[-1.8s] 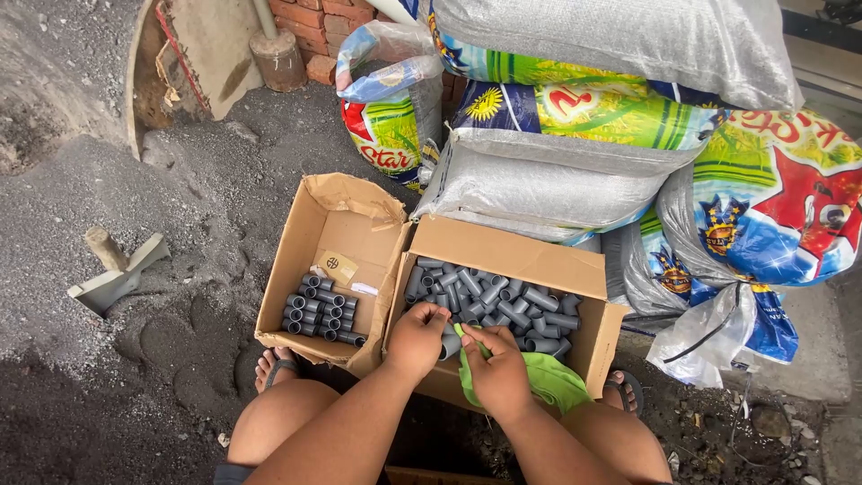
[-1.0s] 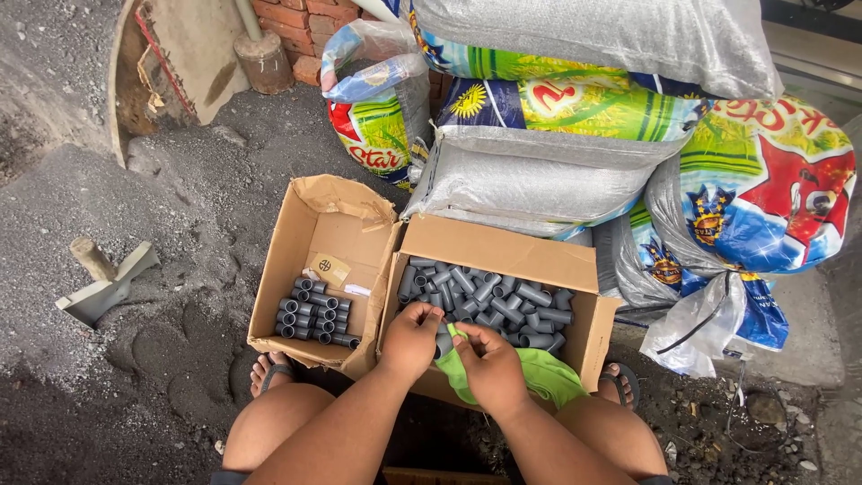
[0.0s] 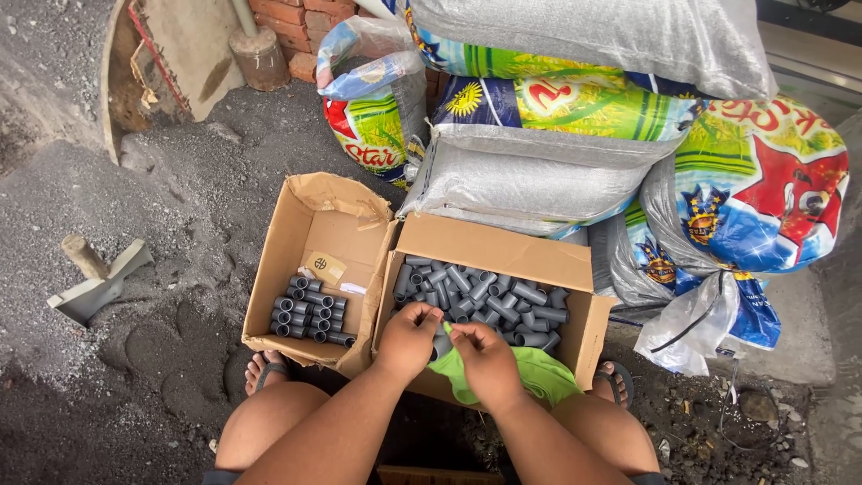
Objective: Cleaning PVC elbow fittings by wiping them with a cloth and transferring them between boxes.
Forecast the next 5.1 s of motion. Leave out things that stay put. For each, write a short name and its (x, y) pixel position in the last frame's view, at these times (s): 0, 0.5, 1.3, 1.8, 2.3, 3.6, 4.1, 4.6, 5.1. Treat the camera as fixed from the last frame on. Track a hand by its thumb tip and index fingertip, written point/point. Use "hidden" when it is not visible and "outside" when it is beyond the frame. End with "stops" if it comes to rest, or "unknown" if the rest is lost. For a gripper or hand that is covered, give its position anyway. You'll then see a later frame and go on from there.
left hand: (434, 311)/(441, 320) (454, 325)/(453, 321) (435, 313)/(443, 317) (430, 310)/(414, 328) (442, 315)/(416, 327) (445, 310)/(427, 322) (449, 312)/(445, 326) (442, 311)/(447, 331) (437, 308)/(443, 324)
right hand: (455, 334)/(448, 329) (462, 329)/(456, 328) (453, 338)/(445, 336) (441, 348)/(433, 340) (450, 334)/(441, 330) (460, 326)/(458, 319) (464, 325)/(459, 319) (454, 333)/(453, 326) (452, 335)/(447, 328)

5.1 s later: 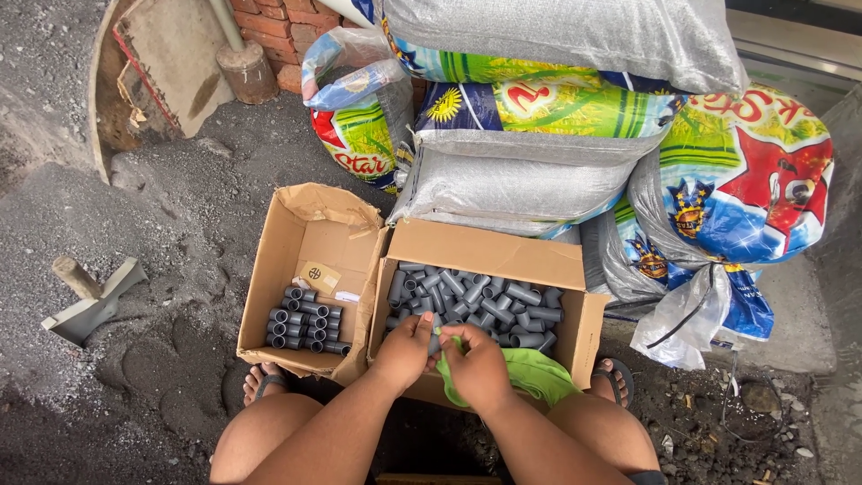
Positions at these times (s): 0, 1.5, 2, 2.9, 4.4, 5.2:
left hand: (430, 313)/(437, 329) (415, 307)/(431, 335) (410, 305)/(427, 332) (424, 314)/(425, 319) (426, 314)/(431, 317) (435, 314)/(435, 340)
right hand: (446, 339)/(440, 333) (442, 338)/(438, 330) (455, 328)/(453, 321) (437, 344)/(431, 336) (433, 342)/(428, 334) (442, 338)/(439, 327)

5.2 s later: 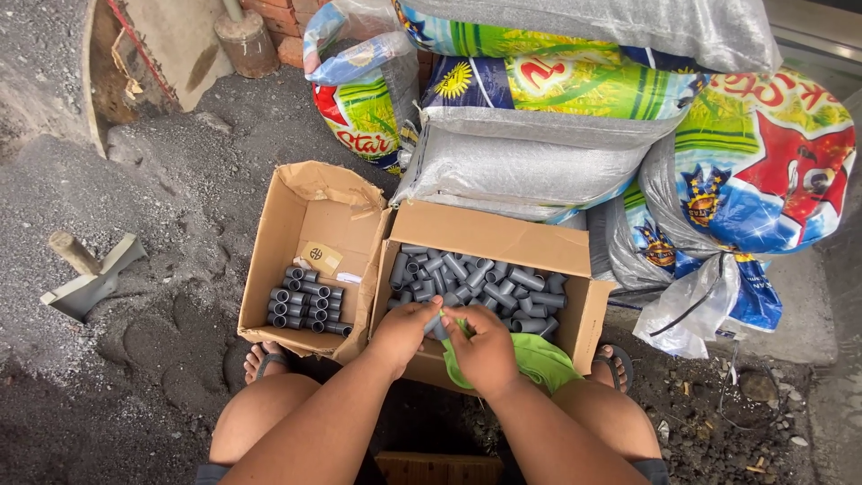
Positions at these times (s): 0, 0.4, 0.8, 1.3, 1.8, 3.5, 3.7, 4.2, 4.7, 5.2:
green cloth: (528, 361) (529, 361) (530, 360) (528, 360) (531, 360) (487, 344) (517, 349) (515, 340) (517, 332) (522, 334)
gray PVC fitting: (436, 322) (438, 311) (440, 306) (438, 306) (440, 308) (407, 308) (409, 312) (414, 299) (426, 299) (431, 280)
left hand: (440, 298)/(439, 323) (434, 294)/(438, 321) (437, 297)/(443, 305) (434, 299)/(442, 301) (434, 299)/(443, 312) (397, 289)/(407, 309) (400, 290)/(405, 312) (407, 286)/(414, 296) (411, 276)/(426, 290) (415, 268)/(434, 273)

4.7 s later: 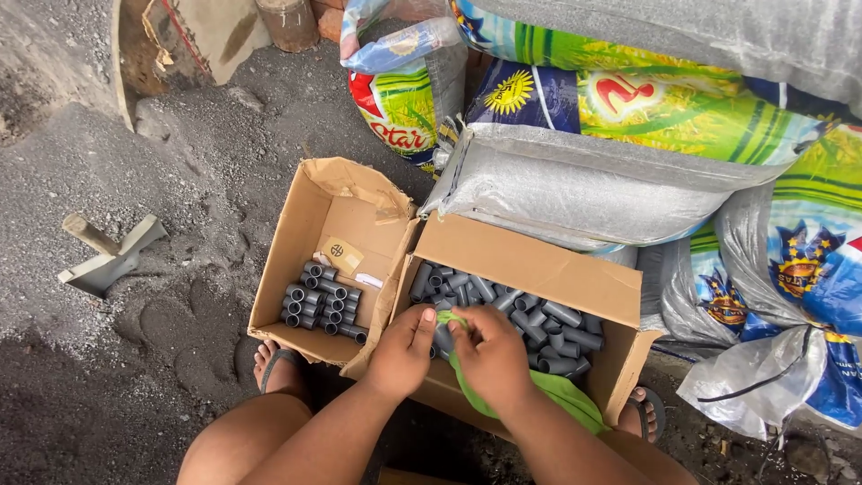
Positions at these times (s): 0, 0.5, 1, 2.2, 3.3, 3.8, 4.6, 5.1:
green cloth: (541, 391) (548, 395) (541, 392) (538, 386) (540, 384) (521, 381) (460, 365) (463, 361)
gray PVC fitting: (442, 335) (451, 311) (447, 305) (447, 304) (442, 297) (429, 298) (327, 287) (319, 318)
left hand: (428, 310)/(443, 323) (434, 302)/(455, 304) (427, 305)/(445, 304) (432, 306)/(438, 305) (423, 315)/(434, 296) (431, 311)/(426, 293) (348, 301)/(340, 275) (327, 327)/(330, 312)
right hand: (452, 328)/(448, 316) (447, 347)/(437, 347) (451, 336)/(440, 327) (460, 323)/(453, 310) (455, 316)/(453, 307) (450, 325)/(451, 320) (447, 323)/(443, 316) (464, 329)/(463, 324)

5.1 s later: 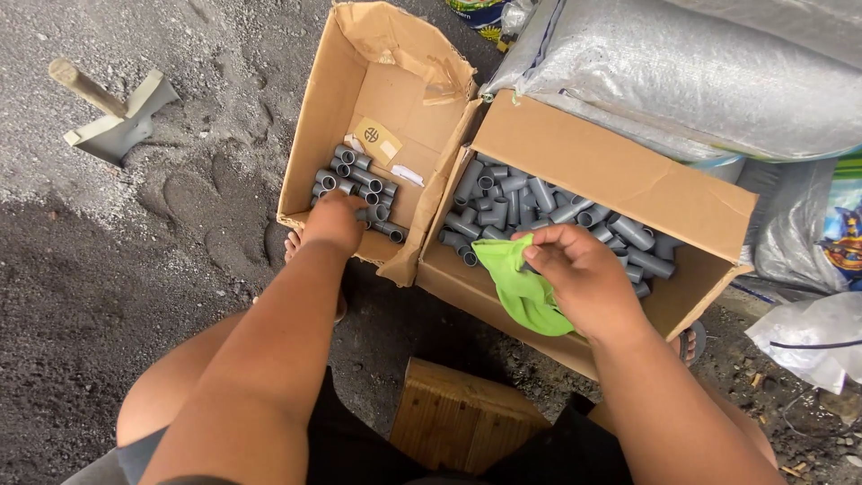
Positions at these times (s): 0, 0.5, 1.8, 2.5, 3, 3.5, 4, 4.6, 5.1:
green cloth: (523, 287) (518, 279) (537, 269) (532, 270) (536, 270) (597, 295) (753, 311) (742, 327) (679, 353)
left hand: (360, 224)/(363, 208) (364, 220)/(368, 222) (356, 157)/(345, 158) (362, 219)/(362, 226) (354, 230)/(352, 228) (445, 153)/(435, 156) (555, 286)/(557, 252) (571, 307)/(575, 272) (567, 290)/(553, 267)
right hand: (530, 251)/(528, 245) (534, 254)/(533, 248) (561, 238)/(561, 231) (550, 246)/(549, 240) (559, 245)/(557, 238) (654, 221)/(663, 212) outside (795, 285)/(803, 280) (694, 276)/(688, 266)

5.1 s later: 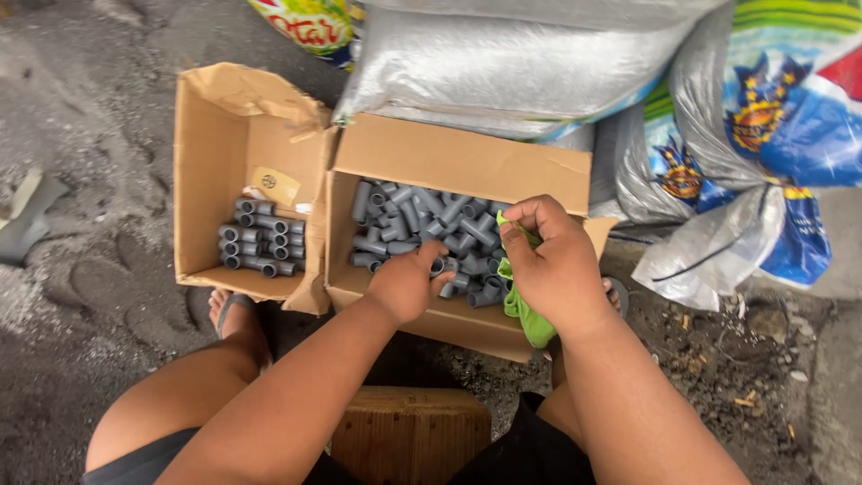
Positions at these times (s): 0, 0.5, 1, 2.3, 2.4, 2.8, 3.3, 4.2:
green cloth: (523, 299) (476, 262) (414, 266) (432, 278) (442, 278) (444, 275) (452, 268) (405, 271)
gray PVC fitting: (439, 265) (318, 261) (316, 260) (342, 249) (335, 245) (334, 254) (340, 253) (347, 246)
left hand: (448, 274)/(437, 257) (330, 255)/(322, 249) (323, 272)/(317, 238) (346, 266)/(339, 237) (341, 262)/(332, 237) (337, 264)/(333, 235) (335, 261)/(336, 236) (346, 257)/(342, 228)
right hand: (515, 228)/(510, 220) (400, 252)/(395, 246) (324, 255)/(313, 245) (348, 252)/(341, 244) (357, 244)/(357, 238) (359, 237)/(357, 233) (366, 232)/(359, 230) (387, 232)/(382, 230)

